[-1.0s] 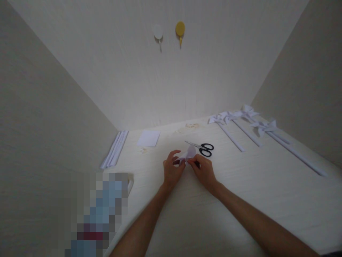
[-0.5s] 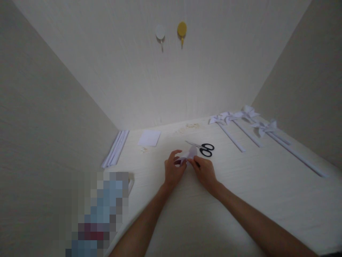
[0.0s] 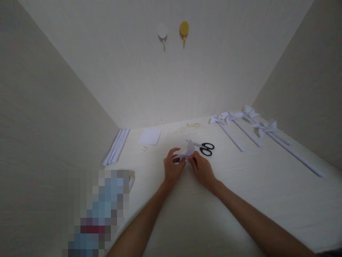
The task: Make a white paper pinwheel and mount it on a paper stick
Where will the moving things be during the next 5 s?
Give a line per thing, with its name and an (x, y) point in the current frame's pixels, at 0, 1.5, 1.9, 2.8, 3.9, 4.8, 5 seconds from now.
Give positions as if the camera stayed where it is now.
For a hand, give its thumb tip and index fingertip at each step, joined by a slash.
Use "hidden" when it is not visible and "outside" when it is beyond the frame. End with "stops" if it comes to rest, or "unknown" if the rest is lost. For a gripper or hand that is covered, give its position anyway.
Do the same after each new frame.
right hand: (190, 158)/(191, 162) (188, 159)/(191, 167) (187, 159)/(192, 169) (188, 160)/(189, 166) (191, 158)/(194, 163) stops

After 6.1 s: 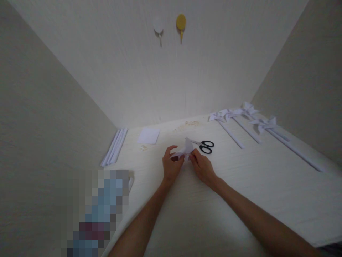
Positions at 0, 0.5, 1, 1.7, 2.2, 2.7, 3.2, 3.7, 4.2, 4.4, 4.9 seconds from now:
right hand: (191, 156)/(190, 159) (190, 156)/(191, 162) (188, 158)/(189, 163) (189, 156)/(192, 163) (189, 157)/(191, 163) (189, 158)/(191, 164) (189, 158)/(191, 164) (188, 159)/(190, 166) (187, 162)/(188, 167) stops

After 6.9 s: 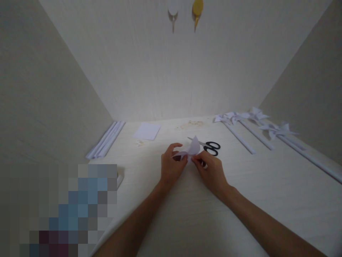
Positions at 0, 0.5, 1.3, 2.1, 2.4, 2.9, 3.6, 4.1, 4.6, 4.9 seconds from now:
left hand: (186, 157)/(183, 146) (189, 158)/(186, 147) (187, 158)/(185, 147) (188, 156)/(183, 145) (188, 156)/(183, 145) (189, 156)/(184, 145) (188, 155)/(186, 147) (190, 155)/(190, 151) stops

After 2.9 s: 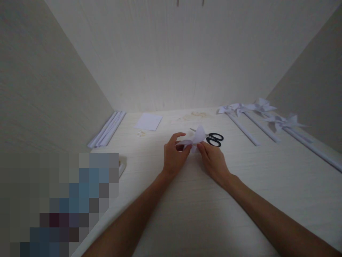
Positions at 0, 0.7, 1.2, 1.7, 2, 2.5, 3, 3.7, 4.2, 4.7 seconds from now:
left hand: (191, 146)/(186, 135) (190, 145)/(188, 137) (192, 145)/(192, 141) stops

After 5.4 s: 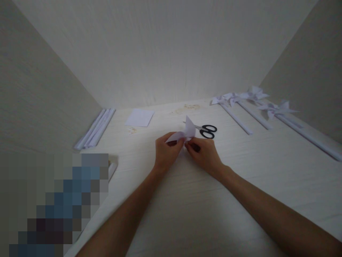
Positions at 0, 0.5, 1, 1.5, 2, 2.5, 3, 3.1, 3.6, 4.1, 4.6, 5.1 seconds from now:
left hand: (184, 138)/(184, 137) (181, 137)/(183, 137) (181, 137)/(182, 136) (182, 138)/(183, 137) (182, 138)/(183, 138) (182, 138)/(183, 137) (181, 138)/(181, 136) (181, 137)/(180, 135) (180, 134)/(177, 133) (182, 136)/(181, 135) (182, 137)/(183, 136) (183, 138)/(184, 136)

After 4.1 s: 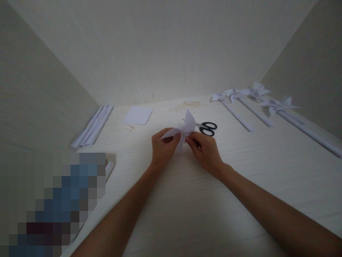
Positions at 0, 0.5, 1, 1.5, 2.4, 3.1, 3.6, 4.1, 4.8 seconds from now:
left hand: (181, 134)/(180, 133) (181, 135)/(182, 133) (182, 136)/(183, 134) (183, 137)/(184, 135) (183, 136)/(184, 135) (183, 137)/(185, 136) (183, 136)/(185, 135) (179, 133)/(180, 130) (173, 134)/(174, 134)
right hand: (187, 140)/(189, 146) (189, 139)/(190, 146) (189, 139)/(191, 145) (188, 141)/(192, 148) (187, 138)/(191, 144) (185, 139)/(193, 148) (187, 137)/(193, 148) (186, 138)/(192, 147) (192, 134)/(194, 144)

